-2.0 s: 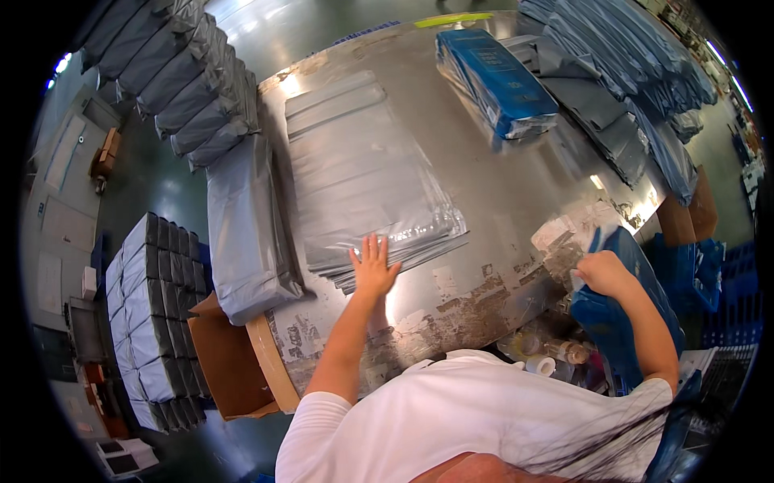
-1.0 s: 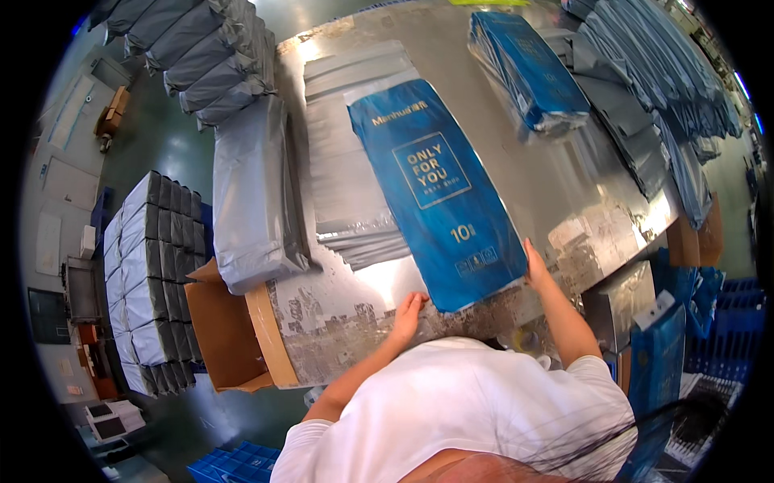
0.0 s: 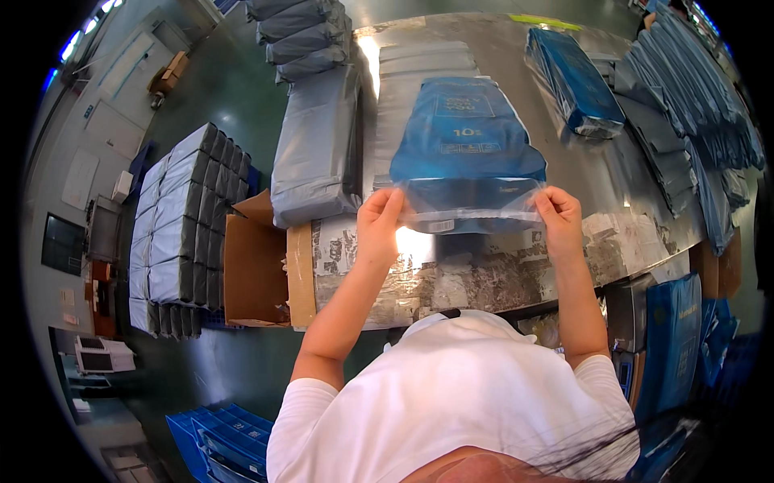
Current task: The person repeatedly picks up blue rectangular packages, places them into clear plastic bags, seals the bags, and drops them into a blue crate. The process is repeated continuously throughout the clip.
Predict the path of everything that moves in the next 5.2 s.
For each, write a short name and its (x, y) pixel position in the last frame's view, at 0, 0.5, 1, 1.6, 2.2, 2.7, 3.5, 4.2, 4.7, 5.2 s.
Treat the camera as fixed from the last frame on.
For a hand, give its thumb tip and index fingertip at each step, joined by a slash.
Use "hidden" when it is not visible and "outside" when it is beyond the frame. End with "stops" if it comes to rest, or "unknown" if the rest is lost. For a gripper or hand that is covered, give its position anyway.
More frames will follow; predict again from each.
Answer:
blue tissue package: (467, 151) (468, 152) (463, 154) (379, 248) outside outside hidden hidden hidden hidden
blue tissue package: (671, 341) (671, 341) (671, 341) hidden hidden hidden (660, 227) (617, 192) (618, 192) (623, 229)
left hand: (397, 192)/(405, 202) (413, 203)/(414, 212) (410, 196)/(405, 223) (395, 394)/(364, 400) outside (348, 406)/(343, 393) (471, 303)/(473, 291) (543, 207)/(542, 213) (522, 184)/(536, 187) (529, 217)/(533, 214)
right hand: (538, 196)/(532, 204) (536, 201)/(531, 211) (549, 200)/(532, 202) (461, 236)/(425, 237) outside (419, 341)/(416, 330) (689, 252)/(697, 267) (614, 257)/(614, 275) (634, 278)/(616, 259) (609, 317)/(617, 307)

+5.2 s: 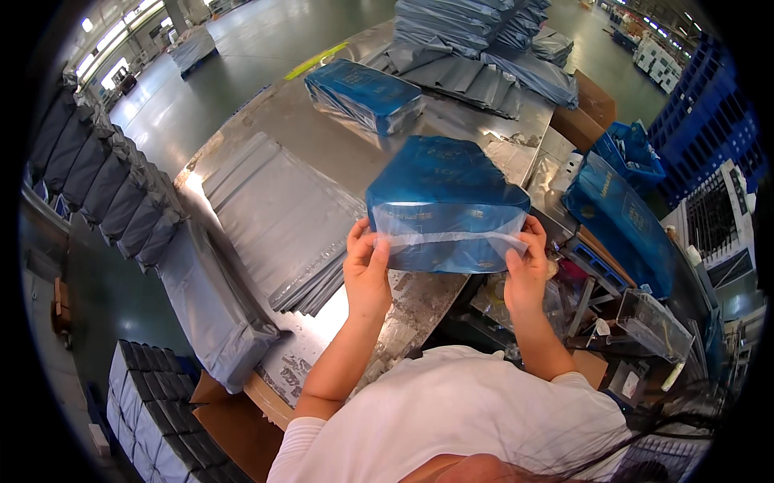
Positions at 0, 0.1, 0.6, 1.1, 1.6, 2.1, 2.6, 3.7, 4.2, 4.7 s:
blue tissue package: (446, 199) (449, 202) (456, 201) (455, 208) (458, 207) (444, 238) (357, 307) (372, 320) hidden hidden
gray plastic mailer bag: (284, 220) (284, 220) (284, 220) (284, 220) (284, 220) (284, 220) (284, 220) (285, 223) (340, 275) (309, 238)
left hand: (387, 244)/(388, 238) (382, 243)/(388, 244) (385, 243)/(389, 249) (404, 250)/(399, 258) (399, 246)/(403, 257) (421, 291)/(402, 266) (316, 345)/(316, 342) (290, 299)/(289, 298) (371, 377)/(368, 374) (358, 353)/(359, 359)
right hand: (513, 250)/(513, 237) (519, 247)/(514, 243) (527, 254)/(518, 259) (526, 267)/(519, 274) (532, 263)/(524, 267) (488, 261)/(476, 258) (424, 322)/(413, 300) (359, 234)/(362, 233) (451, 311)/(450, 308) (436, 287)/(440, 276)

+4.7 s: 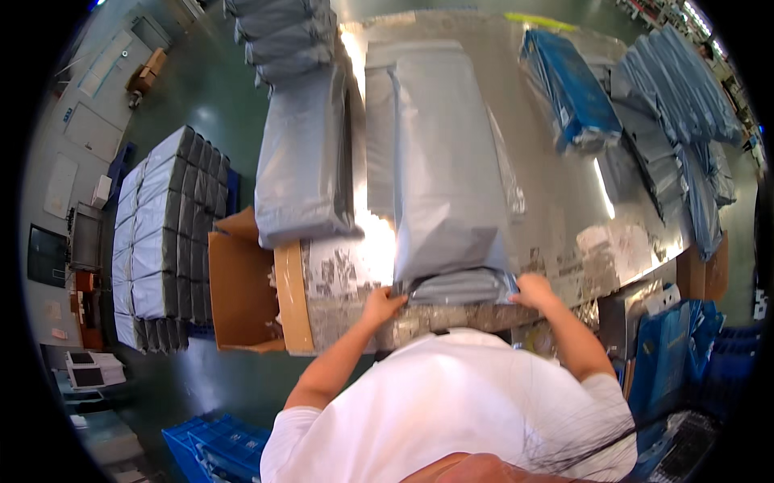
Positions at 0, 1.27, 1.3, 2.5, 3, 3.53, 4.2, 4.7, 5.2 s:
gray plastic mailer bag: (447, 169) (452, 176) (452, 172) (341, 151) (289, 142) stops
blue tissue package: (659, 362) (659, 362) (659, 362) (659, 362) (661, 367) (663, 372) (614, 222) (561, 168) (549, 173)
left hand: (404, 297)/(399, 301) (391, 282)/(402, 278) (389, 282)/(398, 277) (281, 238)/(285, 213) (233, 220)/(239, 221) (417, 264)/(420, 262) (485, 194)/(486, 193) (529, 240)/(529, 238) (510, 270)/(508, 265)
right hand: (511, 300)/(521, 294) (521, 278)/(517, 274) (520, 275)/(520, 273) (400, 235)/(406, 207) (382, 249)/(381, 239) (645, 306)/(653, 300) (665, 181)/(660, 180) (613, 220)/(609, 220) (577, 265)/(576, 266)

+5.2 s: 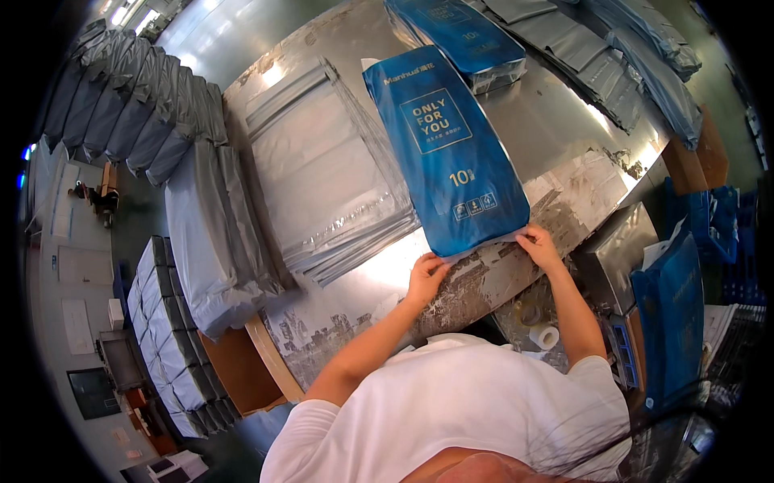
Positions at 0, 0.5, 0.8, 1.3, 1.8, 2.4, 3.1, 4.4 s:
blue tissue package: (445, 151) (415, 162) (409, 175) (401, 194) (411, 200) (299, 348) outside hidden
left hand: (447, 269)/(444, 263) (356, 237)/(364, 240) (355, 251)/(361, 248) (350, 259)/(355, 265) (398, 300)/(394, 308) (360, 437)/(351, 435) outside (405, 362)/(408, 351)
right hand: (519, 237)/(519, 237) (500, 201)/(499, 209) (499, 219)/(495, 228) (486, 244)/(484, 252) (513, 211)/(487, 215) (366, 289)/(357, 276) outside (616, 215)/(619, 208)

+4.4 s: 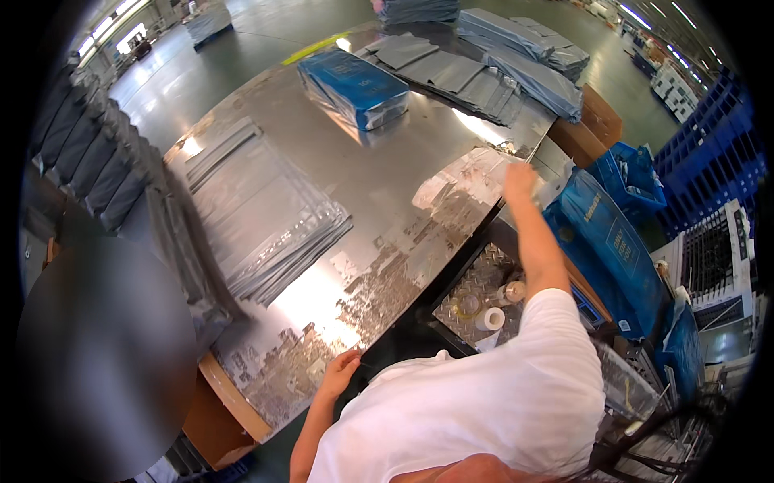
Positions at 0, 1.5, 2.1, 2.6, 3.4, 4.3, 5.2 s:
blue tissue package: (607, 248) (387, 190) (332, 160) (316, 169) (316, 172) (351, 161) (350, 168)
left hand: (358, 362)/(359, 353) (384, 245)/(385, 244) (293, 226)/(273, 202) (262, 225)/(267, 220) (249, 219)/(258, 219) (301, 222)/(301, 223) (298, 238)/(306, 239)
right hand: (509, 183)/(511, 176) (450, 173)/(444, 189) (402, 173)/(396, 140) (390, 178)/(386, 151) (375, 159)/(354, 175) (411, 188)/(416, 196) (412, 190)/(415, 198)

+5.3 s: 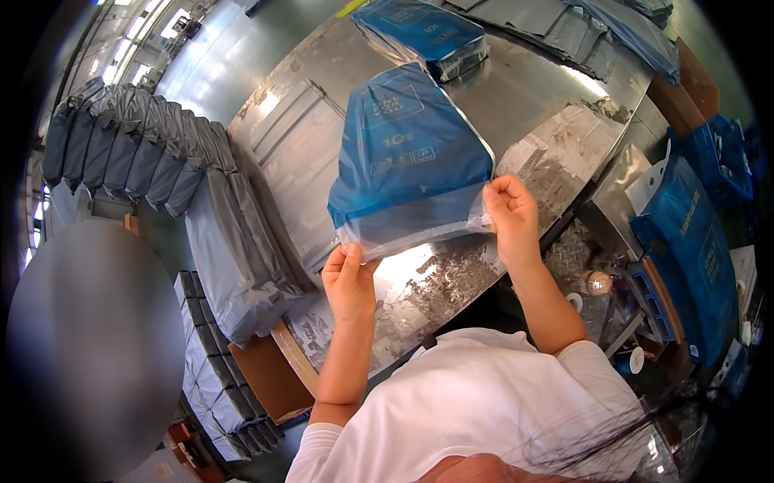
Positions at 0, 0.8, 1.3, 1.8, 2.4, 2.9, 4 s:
blue tissue package: (408, 159) (329, 295) outside outside hidden hidden hidden
blue tissue package: (689, 256) (689, 256) (689, 256) (689, 256) (689, 256) (680, 239) (425, 119)
left hand: (351, 248)/(359, 248) (355, 440)/(356, 442) outside (416, 472)/(414, 468) (424, 394)/(421, 383) (373, 280)/(362, 268) (414, 221)/(417, 217)
right hand: (487, 189)/(490, 199) (410, 245)/(394, 244) outside (402, 471)/(392, 469) (546, 182)/(549, 173) (603, 179)/(603, 178) (491, 124)/(502, 115)

